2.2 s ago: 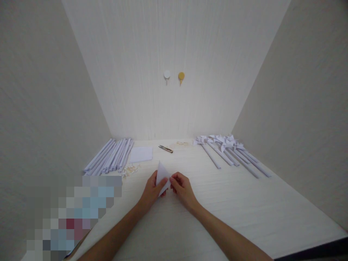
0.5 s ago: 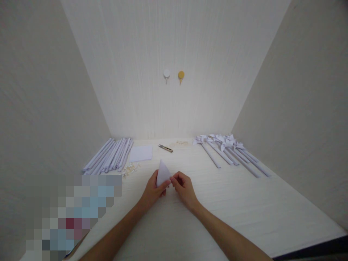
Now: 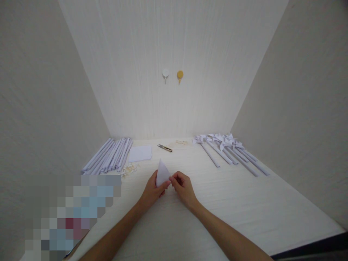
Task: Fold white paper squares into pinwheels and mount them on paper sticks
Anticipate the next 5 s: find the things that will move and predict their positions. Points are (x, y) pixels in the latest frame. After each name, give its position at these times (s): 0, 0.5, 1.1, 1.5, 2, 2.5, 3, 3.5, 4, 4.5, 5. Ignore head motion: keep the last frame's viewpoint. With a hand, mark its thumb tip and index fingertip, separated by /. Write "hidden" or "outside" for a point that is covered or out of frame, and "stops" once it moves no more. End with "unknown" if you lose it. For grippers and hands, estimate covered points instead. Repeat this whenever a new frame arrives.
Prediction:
folded white paper triangle: (163, 174) (162, 175) (161, 174) (159, 175) (160, 174) (172, 188) (173, 189) (174, 189) (175, 189) (173, 178) (167, 177)
left hand: (171, 180)/(165, 178) (170, 178)/(167, 184) (170, 178)/(167, 184) (167, 178)/(166, 184) (167, 178)/(167, 184) (178, 195)/(171, 203) (176, 197)/(171, 203) (176, 197)/(172, 204) (177, 198)/(172, 205) (166, 176)/(165, 176) (158, 169)/(158, 172)
right hand: (170, 178)/(172, 184) (169, 177)/(173, 182) (169, 178)/(171, 181) (168, 183)/(168, 174) (168, 182)/(168, 177) (172, 174)/(172, 174) (174, 175)/(174, 175) (175, 174)/(176, 176) (176, 174)/(179, 179) (185, 165)/(186, 169) (180, 168)/(177, 168)

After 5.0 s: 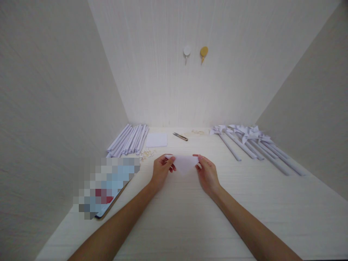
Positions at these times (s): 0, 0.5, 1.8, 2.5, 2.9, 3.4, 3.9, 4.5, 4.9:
folded white paper triangle: (184, 164) (181, 163) (178, 162) (178, 163) (177, 163) (179, 163) (180, 165) (183, 164) (185, 165)
left hand: (176, 155)/(175, 159) (169, 152)/(172, 154) (167, 152)/(169, 151) (165, 152)/(168, 152) (165, 151)/(167, 151) (163, 150)/(169, 152) (166, 150)/(174, 152) (169, 152)/(177, 152) (170, 153)/(177, 152)
right hand: (199, 156)/(195, 156) (194, 158)/(192, 157) (193, 159)/(191, 158) (193, 159)/(190, 159) (192, 159)/(189, 161) (193, 159)/(190, 161) (194, 158)/(191, 160) (196, 157)/(194, 158) (202, 154)/(193, 157)

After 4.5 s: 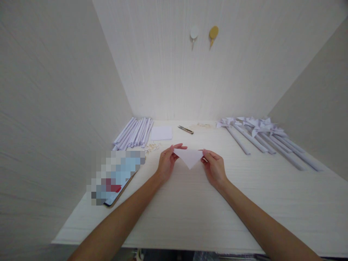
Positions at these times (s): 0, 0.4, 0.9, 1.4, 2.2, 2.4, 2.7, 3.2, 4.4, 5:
folded white paper triangle: (189, 157) (191, 158) (191, 159) (190, 158) (189, 160) (189, 161) (190, 161) (190, 160) (197, 172) (196, 170)
left hand: (175, 144)/(182, 145) (176, 146)/(182, 145) (177, 146)/(184, 145) (176, 146)/(185, 147) (174, 146)/(182, 149) (176, 147)/(182, 151) (177, 146)/(183, 151) (176, 147)/(181, 149) (196, 163)/(194, 172) (193, 161)/(188, 171)
right hand: (202, 150)/(200, 151) (209, 147)/(199, 150) (207, 147)/(196, 149) (206, 147)/(197, 150) (204, 147)/(195, 152) (203, 148)/(196, 154) (203, 147)/(197, 154) (204, 146)/(198, 153) (198, 151)/(196, 161) (193, 157)/(194, 160)

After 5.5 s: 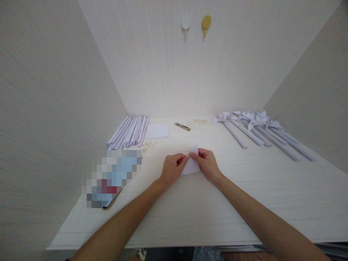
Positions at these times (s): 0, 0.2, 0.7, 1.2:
folded white paper triangle: (192, 164) (193, 166) (195, 169) (190, 177)
right hand: (189, 154)/(191, 157) (193, 150)/(193, 153) (197, 147)/(194, 155) (189, 152)/(192, 162)

